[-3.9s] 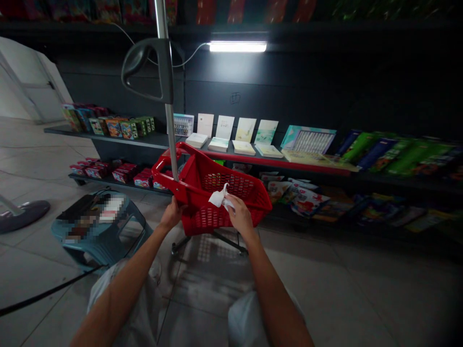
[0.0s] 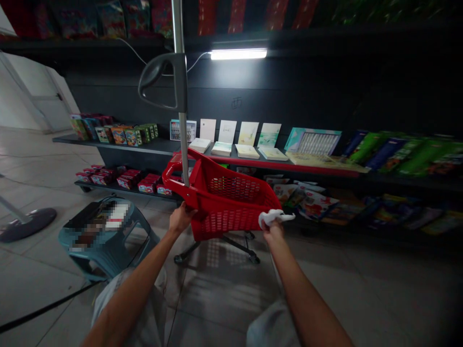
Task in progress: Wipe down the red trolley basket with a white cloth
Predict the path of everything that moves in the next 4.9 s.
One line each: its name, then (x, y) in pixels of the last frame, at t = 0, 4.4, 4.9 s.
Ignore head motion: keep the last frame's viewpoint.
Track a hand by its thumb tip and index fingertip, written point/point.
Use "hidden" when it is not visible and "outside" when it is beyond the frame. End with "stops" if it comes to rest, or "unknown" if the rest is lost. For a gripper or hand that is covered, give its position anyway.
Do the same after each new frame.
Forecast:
red shopping trolley: (224, 200) (221, 200) (215, 199)
white cloth: (272, 218) (261, 221) (196, 231)
left hand: (196, 210)/(189, 205) (187, 209)/(183, 203) (180, 208)/(177, 200)
right hand: (273, 213)/(276, 214) (256, 219)/(259, 222) (201, 228)/(206, 229)

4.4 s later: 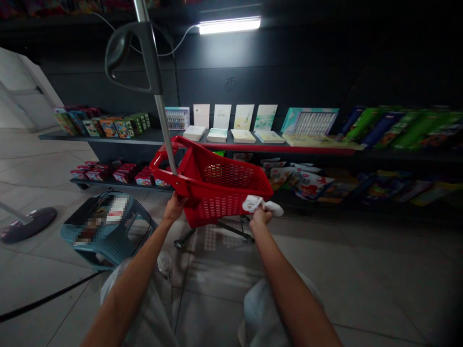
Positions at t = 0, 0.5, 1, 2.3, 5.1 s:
red shopping trolley: (218, 188) (213, 187) (209, 188) (208, 186) hidden
white cloth: (259, 204) (196, 219) (264, 194) (242, 196) (254, 205)
left hand: (185, 199)/(182, 193) (179, 198)/(175, 191) (176, 198)/(173, 189) (201, 200)/(184, 190) unknown
right hand: (254, 203)/(257, 206) (201, 216)/(205, 217) (262, 190)/(263, 188) (244, 198)/(241, 189) (256, 208)/(254, 201)

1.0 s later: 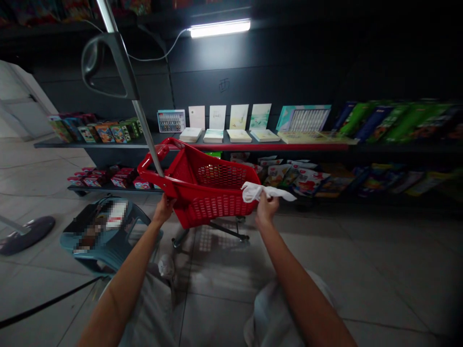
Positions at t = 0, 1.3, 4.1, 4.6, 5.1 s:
white cloth: (262, 193) (240, 196) (252, 204) (230, 224) (251, 219)
left hand: (175, 200)/(171, 192) (200, 202)/(182, 193) unknown
right hand: (259, 189)/(261, 187) (242, 198)/(239, 189) (255, 207)/(252, 200) (235, 224)/(232, 217) (248, 219)/(249, 219)

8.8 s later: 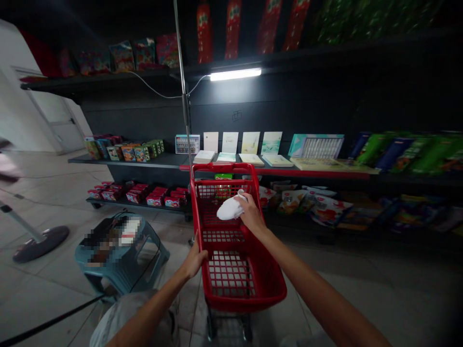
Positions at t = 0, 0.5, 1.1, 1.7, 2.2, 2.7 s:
red shopping trolley: (230, 243) (245, 259) (246, 257) (246, 256) (249, 257) (243, 254)
white cloth: (230, 208) (226, 197) (229, 203) (231, 208) (235, 201) (243, 195)
left hand: (207, 256)/(206, 228) (216, 275)/(216, 237) (215, 267)/(216, 243) (214, 247)/(210, 223) (218, 239)/(215, 220) (211, 238)/(204, 219)
right hand: (244, 211)/(233, 199) (232, 202)/(225, 192) unknown

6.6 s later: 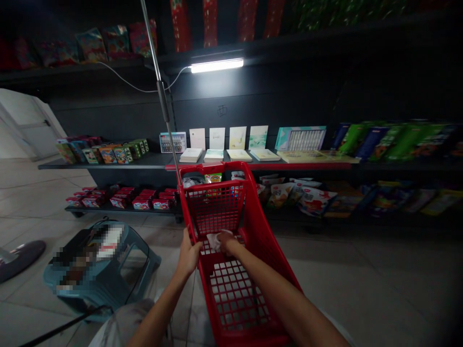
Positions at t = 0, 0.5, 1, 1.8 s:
red shopping trolley: (230, 254) (226, 251) (227, 245) (223, 247)
white cloth: (217, 240) (212, 250) (206, 261) (195, 240)
left hand: (200, 246)/(196, 227) (198, 243)/(193, 223) (197, 235)/(196, 225) (193, 238)/(195, 223)

